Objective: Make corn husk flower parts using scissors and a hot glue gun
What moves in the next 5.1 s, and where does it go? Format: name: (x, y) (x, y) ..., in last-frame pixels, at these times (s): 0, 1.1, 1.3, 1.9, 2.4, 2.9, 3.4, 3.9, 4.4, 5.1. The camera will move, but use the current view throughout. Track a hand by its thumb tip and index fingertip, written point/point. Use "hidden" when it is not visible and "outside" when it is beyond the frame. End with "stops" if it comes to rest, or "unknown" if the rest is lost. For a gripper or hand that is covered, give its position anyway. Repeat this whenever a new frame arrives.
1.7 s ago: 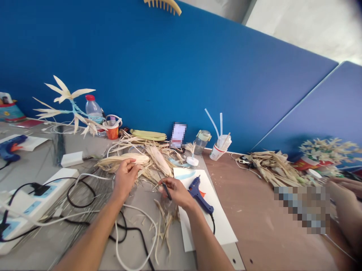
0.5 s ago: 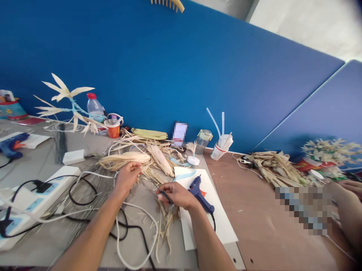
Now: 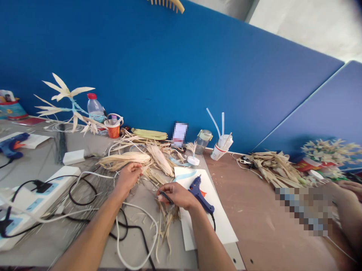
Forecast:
black-handled scissors: (165, 196) (166, 191) (166, 193) (163, 195) (163, 195) (163, 195) (163, 195) (162, 195) (163, 194) (165, 187)
right hand: (156, 200)/(156, 198) (160, 194)/(158, 190) (158, 196)/(158, 190) (156, 198)/(156, 192) (156, 197)/(156, 192) (157, 197)/(156, 192) (157, 196)/(156, 192) (157, 196)/(156, 192) (157, 195)/(157, 192) (161, 187)/(161, 186)

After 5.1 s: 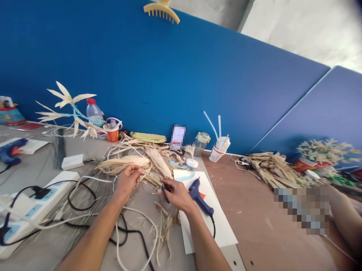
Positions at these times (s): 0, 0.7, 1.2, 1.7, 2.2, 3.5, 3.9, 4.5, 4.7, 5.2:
black-handled scissors: (164, 190) (161, 195) (161, 195) (174, 175) (176, 180) (169, 183) stops
small corn husk petal: (147, 175) (146, 177) (146, 177) (145, 174) (150, 174) (167, 177) (169, 176) (170, 175) (169, 176) (165, 179)
left hand: (143, 169)/(140, 169) (145, 169)/(141, 169) (145, 168)/(141, 168) (145, 169)/(141, 170) (149, 173)/(145, 172) (149, 174)/(149, 174) (149, 193)/(151, 196) (151, 184)/(151, 185) (155, 184)/(157, 179) (159, 184)/(160, 183)
right hand: (161, 190)/(160, 189) (157, 195)/(158, 197) (158, 196)/(157, 196) (175, 181)/(179, 168) (178, 182)/(178, 171) (169, 175)/(168, 180) stops

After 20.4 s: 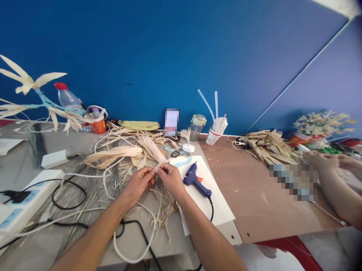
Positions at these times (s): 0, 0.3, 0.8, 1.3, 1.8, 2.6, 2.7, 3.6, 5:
blue hot glue gun: (195, 180) (195, 180) (195, 180) (195, 180) (195, 180) (189, 179) (191, 177) (161, 167) (165, 168)
small corn husk petal: (157, 168) (156, 168) (147, 161) (142, 156) (141, 157) (141, 158) (141, 158) (141, 155) (145, 158)
left hand: (157, 171)/(156, 177) (157, 170)/(155, 176) (151, 165)/(148, 169) (144, 162)/(143, 165) stops
right hand: (157, 169)/(158, 174) (158, 170)/(157, 173) (176, 163)/(172, 160) (168, 162)/(167, 164) (163, 162)/(164, 167) (195, 184)/(195, 179) (197, 181)/(197, 176) (163, 173)/(160, 178) (163, 174)/(164, 180)

